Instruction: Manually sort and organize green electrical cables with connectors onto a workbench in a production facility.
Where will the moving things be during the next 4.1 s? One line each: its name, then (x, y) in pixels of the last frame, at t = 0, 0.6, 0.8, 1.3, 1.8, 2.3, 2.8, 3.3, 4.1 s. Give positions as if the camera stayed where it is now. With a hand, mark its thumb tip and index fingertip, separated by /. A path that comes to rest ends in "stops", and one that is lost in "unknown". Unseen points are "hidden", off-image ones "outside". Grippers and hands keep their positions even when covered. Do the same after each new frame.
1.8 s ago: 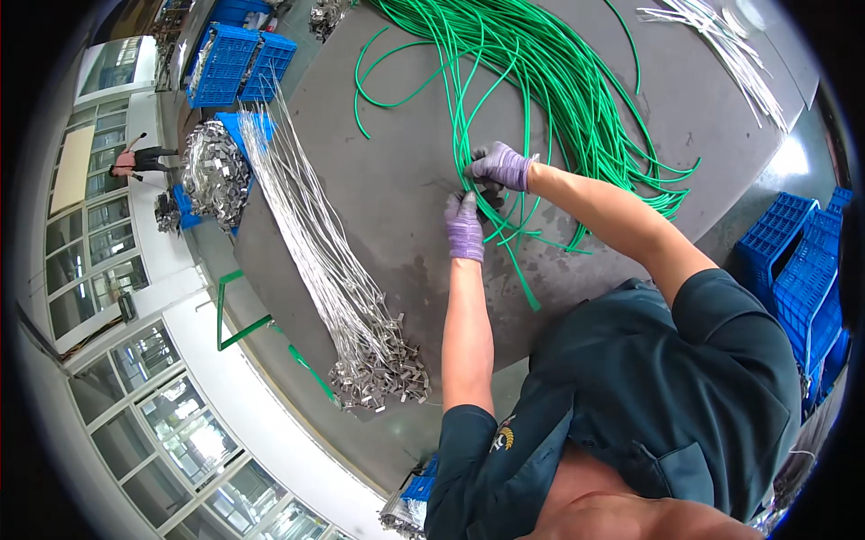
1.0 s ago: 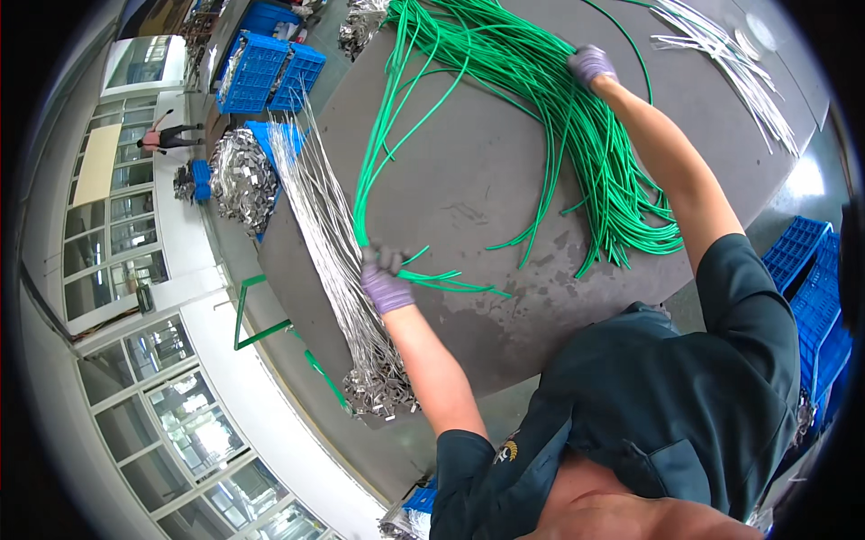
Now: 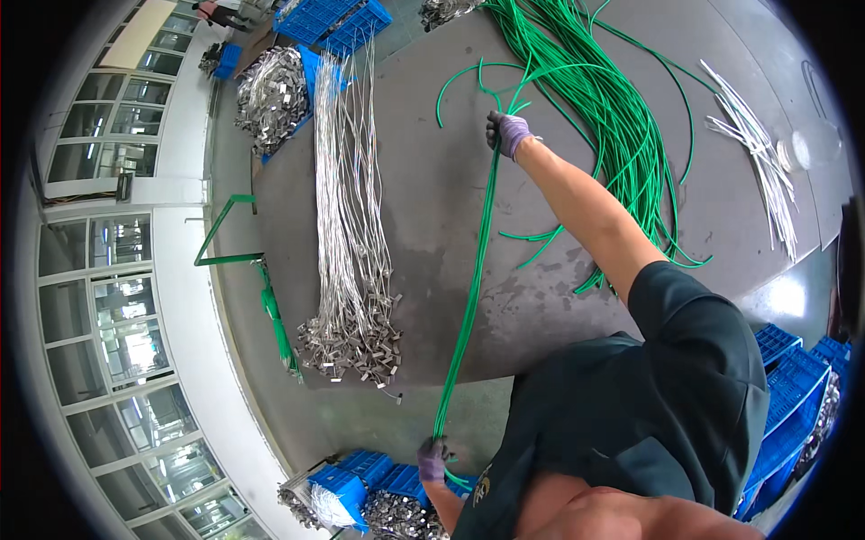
small bunch of green cable sleeves: (477, 277) (474, 192) (487, 169) (482, 182) (494, 171) (502, 177) (525, 198) (510, 218) (461, 181)
left hand: (441, 439)/(446, 439) (466, 313)/(473, 312) (473, 262)/(482, 265) (468, 266)/(474, 264) (516, 260)/(511, 265) (531, 250)/(527, 257) (538, 263)/(548, 261) (519, 280)/(527, 280) (375, 83)/(388, 88)
right hand: (487, 112)/(488, 118) outside (563, 92)/(572, 83) (544, 190)/(547, 184) (561, 231)/(564, 228) (568, 235)/(567, 220) (541, 295)/(543, 292) (519, 324)/(520, 320) (550, 299)/(549, 303)

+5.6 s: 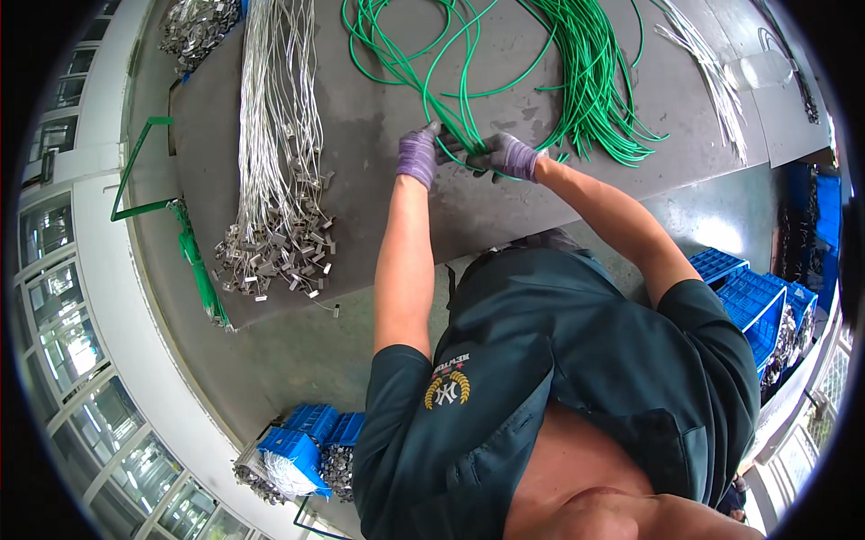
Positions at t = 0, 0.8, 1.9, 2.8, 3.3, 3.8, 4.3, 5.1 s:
small bunch of green cable sleeves: (422, 89) (459, 83) (409, 83) (392, 70) (424, 39) (434, 21) outside outside
pair of wires with metal connectors: hidden hidden (366, 146) (408, 248) (445, 226) (445, 191) (460, 184) (450, 186)
left hand: (436, 123)/(446, 124) (314, 224)/(298, 226) (405, 211)/(410, 211) (489, 368)/(485, 359) (496, 342)/(493, 333) (473, 263)/(478, 266) (485, 269)/(487, 272) (476, 277)/(477, 281)
right hand: (472, 161)/(473, 166) (508, 144)/(507, 148) (395, 155)/(395, 161) (356, 135)/(354, 140) (385, 83)/(382, 87) (406, 81)/(399, 89) (409, 21)/(404, 31) (408, 28)/(405, 39)

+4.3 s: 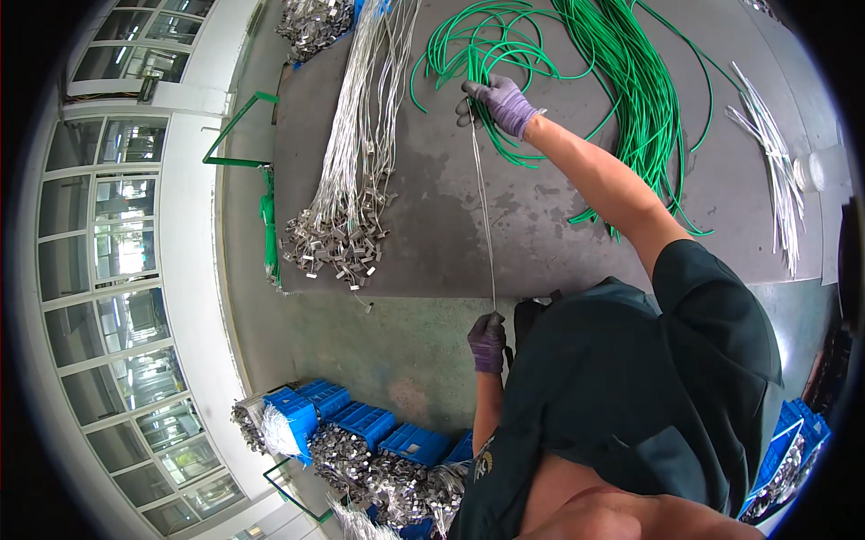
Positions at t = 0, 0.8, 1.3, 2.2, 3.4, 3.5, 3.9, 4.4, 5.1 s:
small bunch of green cable sleeves: (493, 57) (495, 64) (493, 75) (472, 164) (450, 131) (439, 87) (465, 126) (470, 109) (453, 166)
pair of wires with metal connectors: (487, 236) (480, 236) (480, 241) (483, 277) (465, 265) (454, 263) (474, 261) (462, 245) (467, 270)
left hand: (496, 315)/(500, 318) (488, 320)/(490, 324) (488, 320)/(493, 324) (489, 305)/(494, 310) (478, 329)/(485, 328) (470, 328)/(477, 326) (470, 320)/(477, 324) (465, 308)/(466, 302) (477, 301)/(480, 292)
right hand: (465, 84)/(464, 91) (466, 90)/(466, 98) (465, 110)/(465, 115) (471, 221)/(485, 228) (446, 199)/(464, 203) (425, 157)/(449, 163) (464, 200)/(479, 208) (454, 166)/(467, 174) (454, 227)/(466, 229)

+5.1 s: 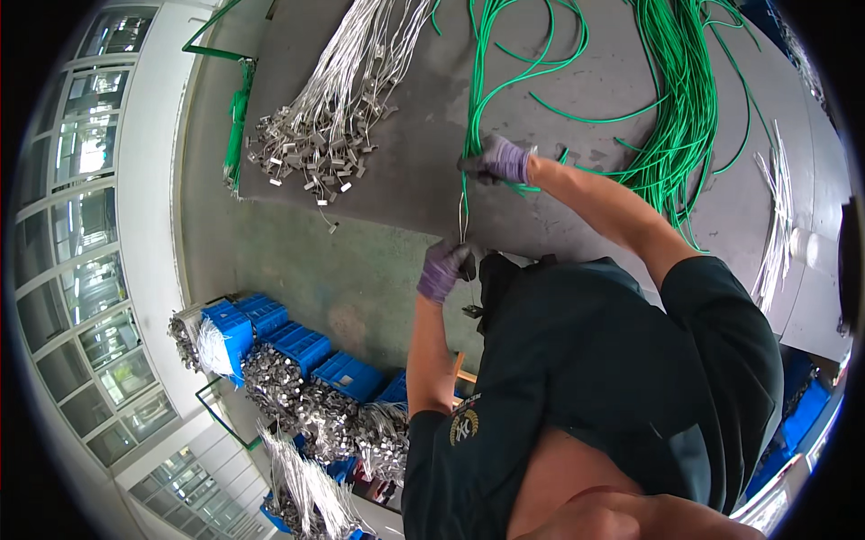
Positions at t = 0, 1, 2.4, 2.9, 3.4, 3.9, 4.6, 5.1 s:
small bunch of green cable sleeves: (480, 94) (466, 103) (458, 119) (527, 74) (676, 73) (781, 102) (603, 88) (593, 94)
pair of wires with metal connectors: (464, 209) (447, 194) (444, 162) (403, 74) (464, 28) (463, 43) (450, 76) (450, 76)
left hand: (466, 246)/(470, 236) (401, 192)/(399, 192) (406, 208)/(434, 206) (409, 173)/(405, 176) (446, 144)/(433, 128) (446, 153)/(426, 137) (509, 147)/(516, 149) (510, 159)/(511, 160)
right hand: (461, 159)/(473, 165) (440, 168)/(450, 175) (436, 209)/(450, 219) (533, 111)/(527, 132) unknown

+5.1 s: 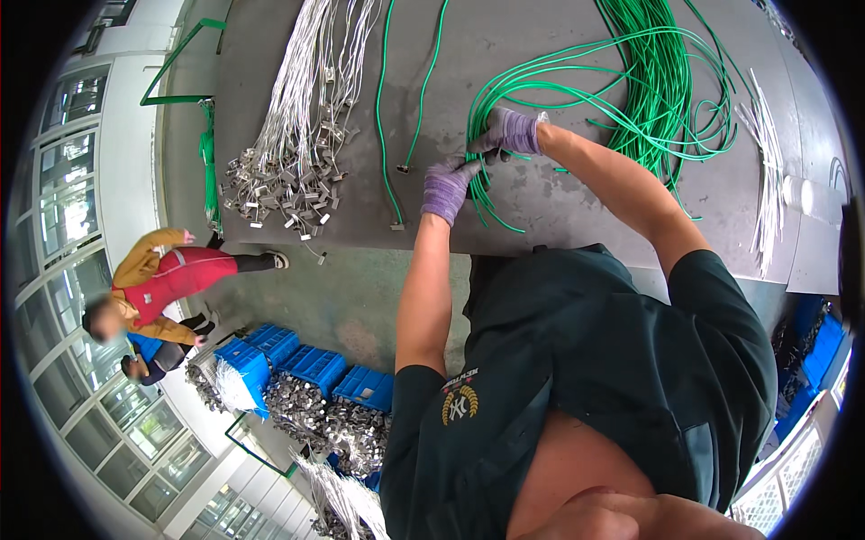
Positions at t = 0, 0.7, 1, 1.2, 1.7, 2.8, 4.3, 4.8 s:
small bunch of green cable sleeves: (554, 78) (556, 99) (555, 104) (555, 105) (539, 113) (519, 37) (535, 28) (522, 42)
pair of wires with metal connectors: hidden hidden hidden hidden hidden (343, 57) (436, 192) (427, 192)
left hand: (479, 162)/(481, 162) (464, 148)/(465, 146) (447, 140)/(451, 139) (445, 138)/(449, 139) (448, 147)/(452, 146) (343, 138)/(338, 140) (447, 322)/(449, 314) (443, 256)/(448, 257)
right hand: (472, 151)/(479, 152) (473, 171)/(477, 173) (487, 184)/(490, 184) (489, 196)/(492, 195) (467, 180)/(469, 175) (502, 150)/(502, 143) (428, 36)/(421, 42) (405, 75)/(406, 86)

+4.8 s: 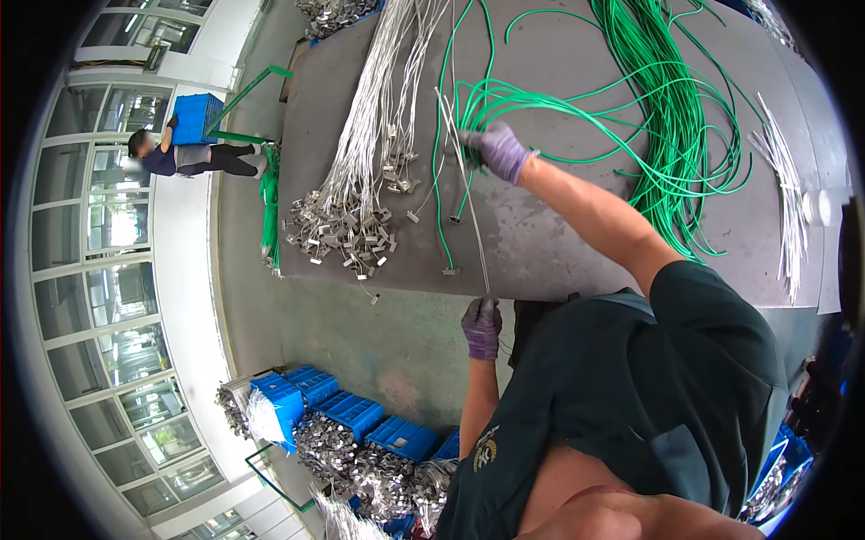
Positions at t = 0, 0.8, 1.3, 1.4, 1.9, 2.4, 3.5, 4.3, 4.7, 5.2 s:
small bunch of green cable sleeves: (554, 103) (583, 58) (582, 62) (583, 62) (574, 64) (573, 66) (561, 122) (549, 142) (551, 163) (548, 111)
pair of wires with metal connectors: (477, 236) (488, 229) (486, 228) (485, 229) (477, 233) (476, 231) (490, 249) (470, 256) stops
right hand: (460, 132)/(460, 142) (478, 60)/(476, 74) (473, 67)/(473, 80) (474, 68)/(472, 78) (472, 80)/(461, 90) (474, 81)/(461, 94) (481, 172)/(484, 179) (466, 194)/(482, 198) (470, 231)/(470, 227) (468, 157)/(483, 166)

